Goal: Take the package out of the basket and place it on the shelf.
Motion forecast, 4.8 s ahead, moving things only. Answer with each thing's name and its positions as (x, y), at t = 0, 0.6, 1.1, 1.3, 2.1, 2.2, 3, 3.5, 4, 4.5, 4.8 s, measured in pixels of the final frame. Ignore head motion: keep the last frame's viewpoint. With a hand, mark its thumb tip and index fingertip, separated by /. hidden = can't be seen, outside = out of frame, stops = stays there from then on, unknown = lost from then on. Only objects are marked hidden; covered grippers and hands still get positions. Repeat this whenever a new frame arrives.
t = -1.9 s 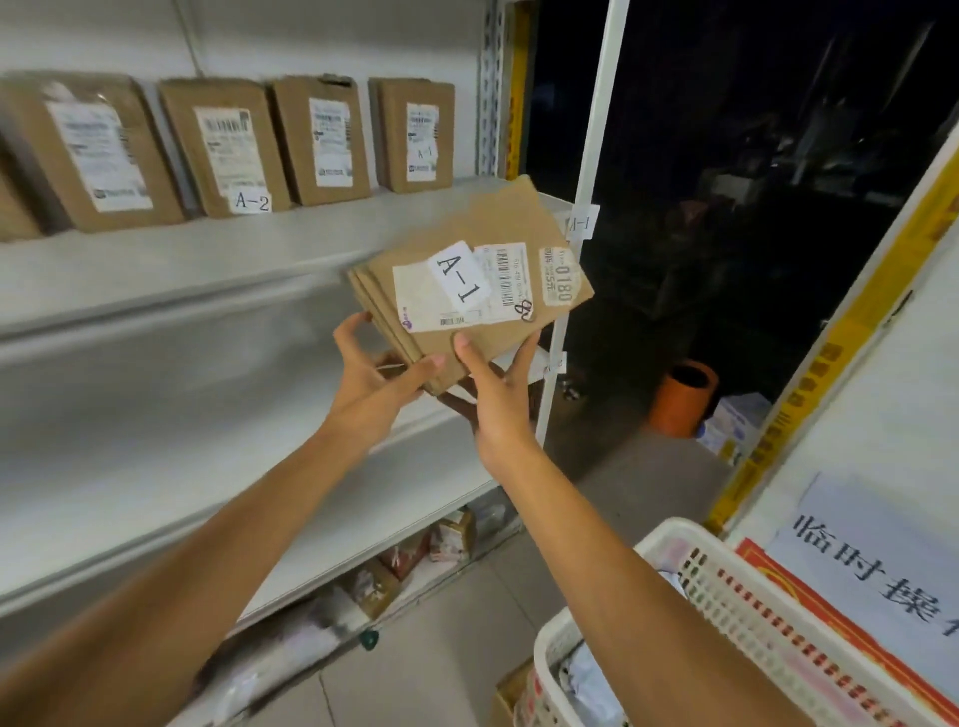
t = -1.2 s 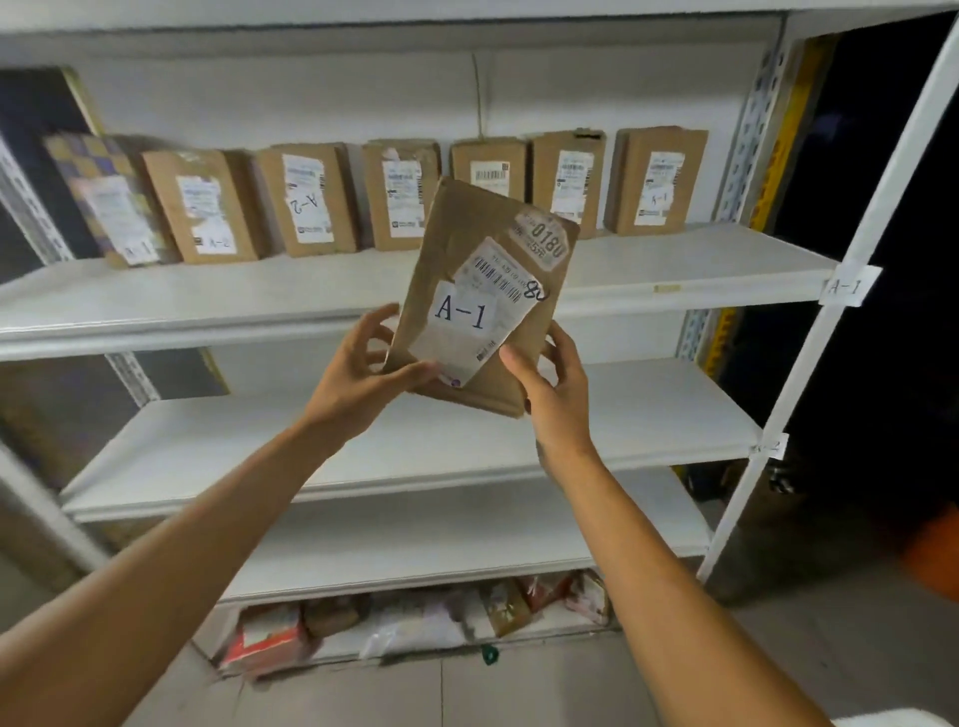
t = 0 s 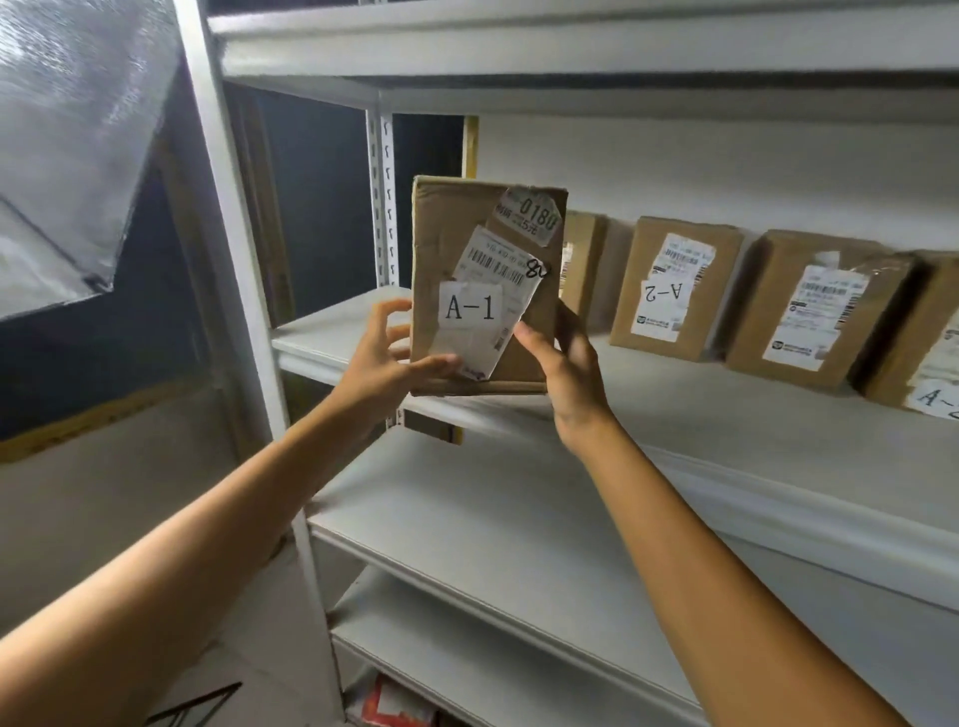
cardboard box with A-1 and 0180 labels: (489, 288) (400, 261) (376, 250) (374, 248) (393, 248) (392, 247) (401, 243) (403, 245) (403, 245) hidden hidden
left hand: (463, 352)/(424, 300) (379, 311)/(352, 264) (362, 282)/(350, 247) (363, 279)/(353, 258) (382, 274)/(367, 256) (382, 272)/(365, 256) (382, 279)/(377, 264) (416, 309)/(420, 281) (669, 374)/(688, 337) outside outside
right hand: (518, 327)/(528, 301) (423, 293)/(427, 279) (389, 278)/(406, 267) (382, 273)/(404, 262) (408, 274)/(418, 269) (405, 272)/(415, 272) (421, 280)/(430, 284) (439, 308)/(459, 288) (712, 389)/(734, 371) outside unknown

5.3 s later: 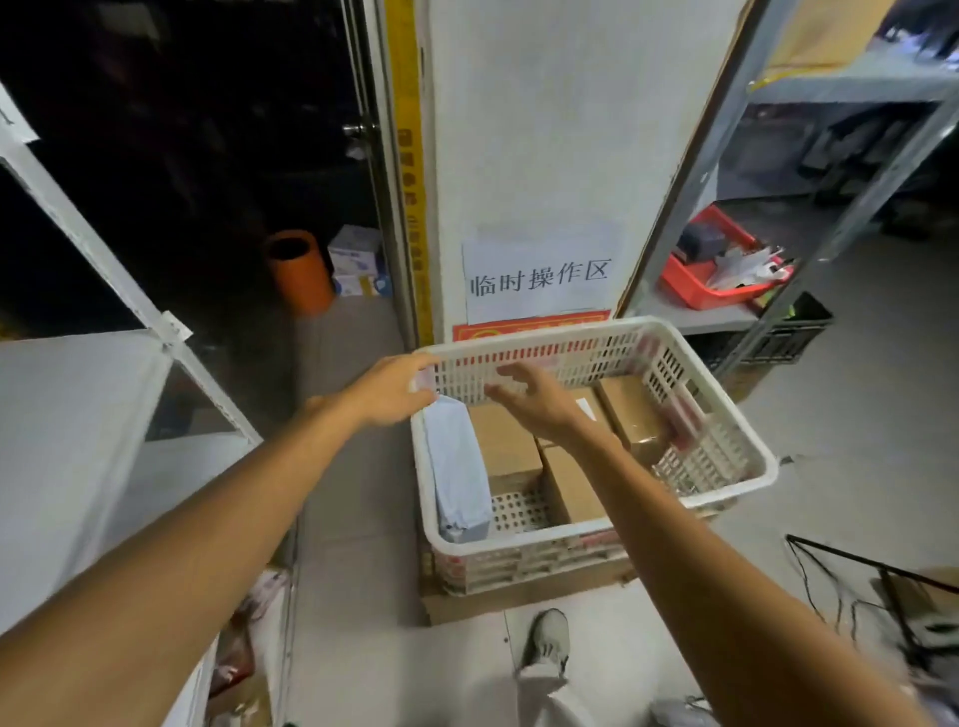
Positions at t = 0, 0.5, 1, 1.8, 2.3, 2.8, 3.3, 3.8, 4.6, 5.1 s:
cardboard box with slanted red-marked label: (577, 483) (577, 483) (577, 483) (583, 482) (583, 481) (590, 467) (564, 409) (458, 312) outside outside
left hand: (435, 392)/(444, 357) (530, 387)/(528, 371) (557, 457)/(558, 445) (571, 489)/(557, 454) (572, 495)/(545, 445) (580, 470)/(554, 445) (551, 414)/(524, 380) (434, 318)/(385, 262) unknown
right hand: (484, 389)/(491, 378) (571, 389)/(573, 389) (594, 450)/(602, 443) (588, 470)/(604, 469) (587, 467)/(602, 466) (597, 449)/(606, 450) (577, 394)/(583, 391) (479, 295)/(484, 281) outside outside

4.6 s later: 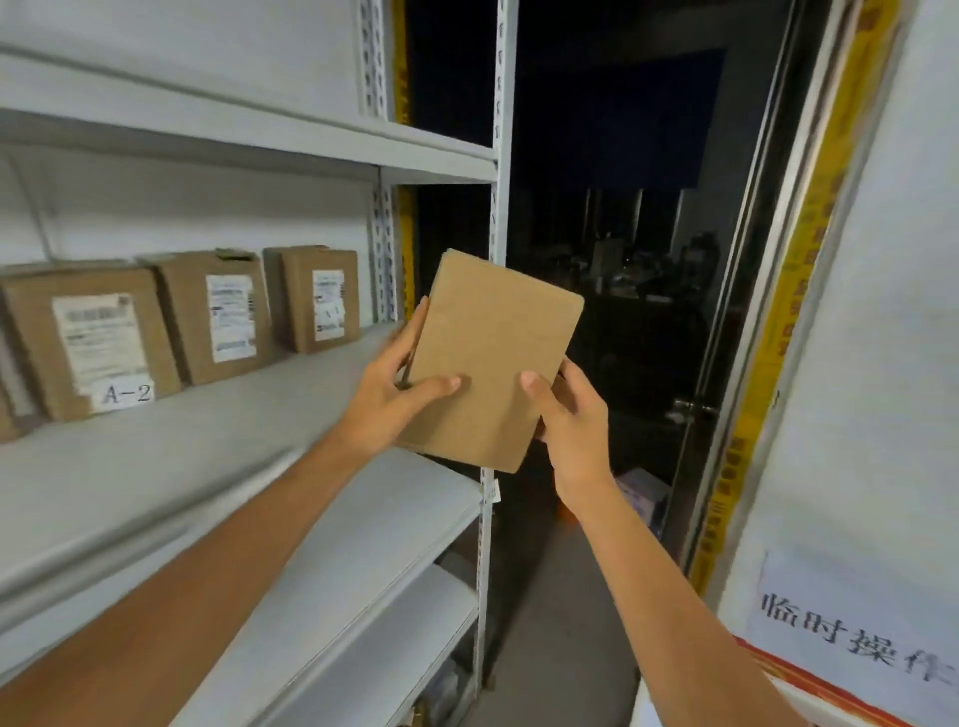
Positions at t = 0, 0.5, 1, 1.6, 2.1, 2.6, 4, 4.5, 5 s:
cardboard box with slanted red-marked label: (487, 361) (348, 367) (186, 354) (77, 357) (20, 358) (44, 363) outside outside outside
left hand: (472, 379)/(432, 300) (325, 407)/(253, 309) (183, 382)/(58, 293) (38, 390)/(10, 329) (51, 428)/outside (81, 442)/outside outside outside outside
right hand: (525, 376)/(535, 347) (387, 370)/(400, 370) (210, 367)/(235, 350) (115, 363)/(179, 321) (97, 358)/(111, 338) (25, 400)/(118, 324) (1, 425)/(25, 368) outside outside

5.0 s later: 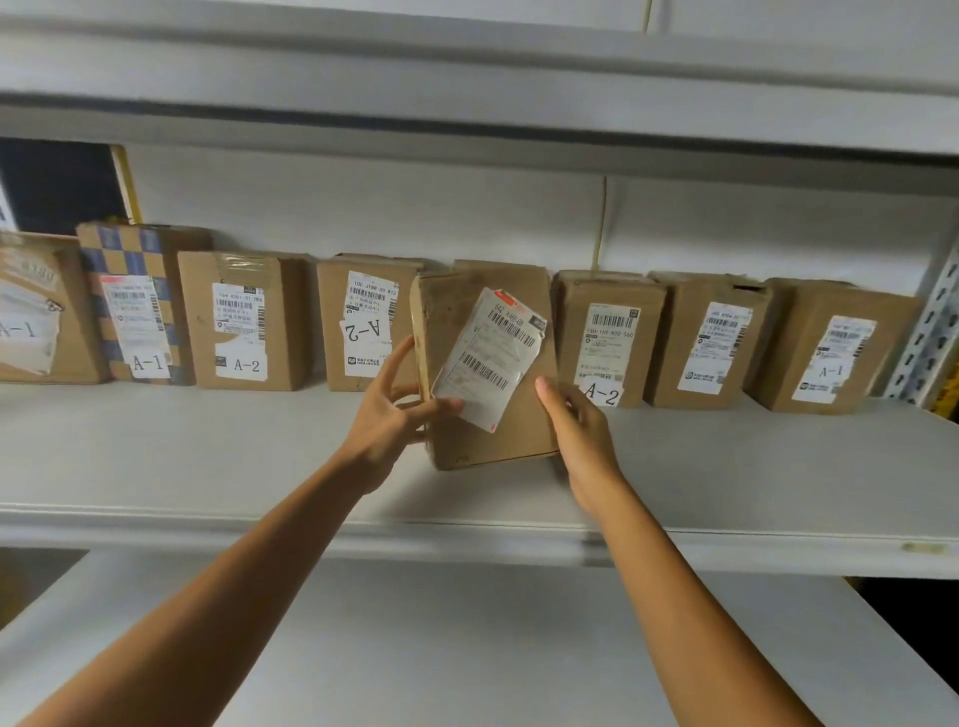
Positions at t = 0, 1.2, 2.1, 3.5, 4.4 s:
cardboard box with slanted red-marked label: (487, 364) (388, 340) (331, 341) (343, 371) hidden
left hand: (462, 400)/(422, 334) (365, 386)/(369, 336) (316, 386)/(321, 334) (590, 538)/(592, 467) unknown
right hand: (538, 379)/(534, 381) (415, 382)/(432, 349) (380, 391)/(400, 349) (659, 531)/(688, 486) unknown

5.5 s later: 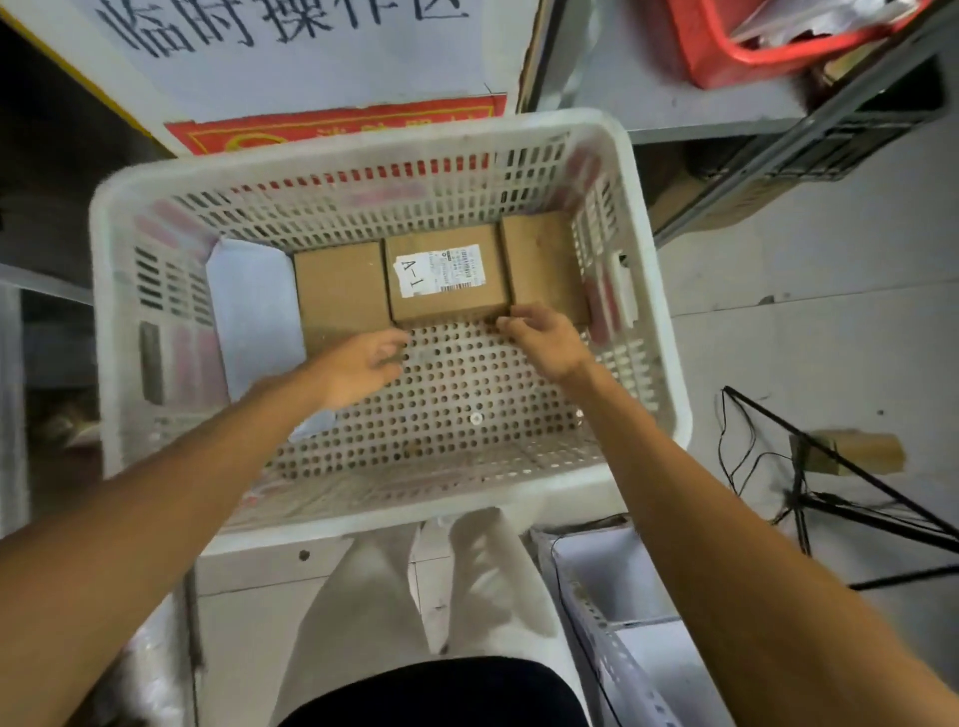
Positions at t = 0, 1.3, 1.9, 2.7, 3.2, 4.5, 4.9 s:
taped cardboard box with A-1 label: (544, 267) (545, 296) (567, 319) (452, 259) (200, 154) hidden hidden
left hand: (399, 368)/(410, 340) (489, 345)/(505, 303) (522, 338)/(523, 310) (450, 316)/(399, 277) (191, 262)/(73, 173) unknown
right hand: (497, 323)/(503, 322) (507, 345)/(554, 295) (533, 342)/(578, 293) (465, 325)/(504, 251) (240, 251)/(292, 137) unknown

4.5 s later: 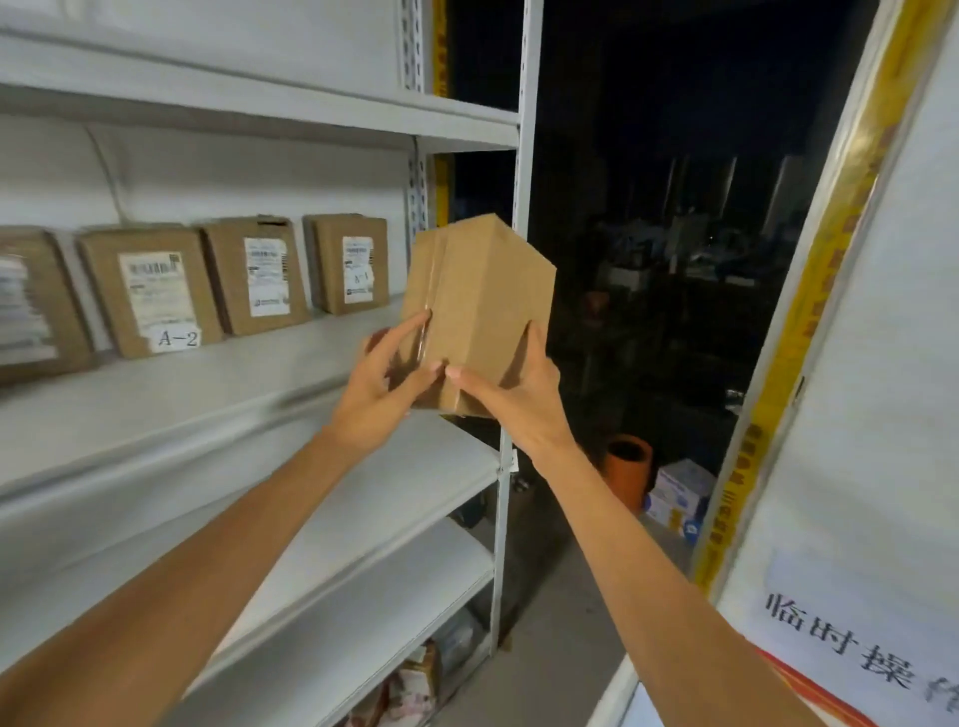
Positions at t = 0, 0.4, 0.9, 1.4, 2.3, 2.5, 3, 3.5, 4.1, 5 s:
taped cardboard box with A-1 label: (477, 315) (421, 301) (369, 329) (233, 347) outside outside (4, 297) outside (19, 291) outside
left hand: (454, 366)/(428, 311) (425, 371)/(390, 326) (365, 372)/(311, 321) (239, 414)/(167, 334) outside outside outside (10, 363)/outside outside outside
right hand: (438, 371)/(518, 313) (432, 360)/(462, 294) (421, 382)/(426, 326) (275, 416)/(310, 348) (41, 419)/(81, 381) outside/(42, 400) (89, 373)/(131, 354) (47, 330)/(118, 298) (52, 333)/(101, 304) (11, 337)/(56, 319)

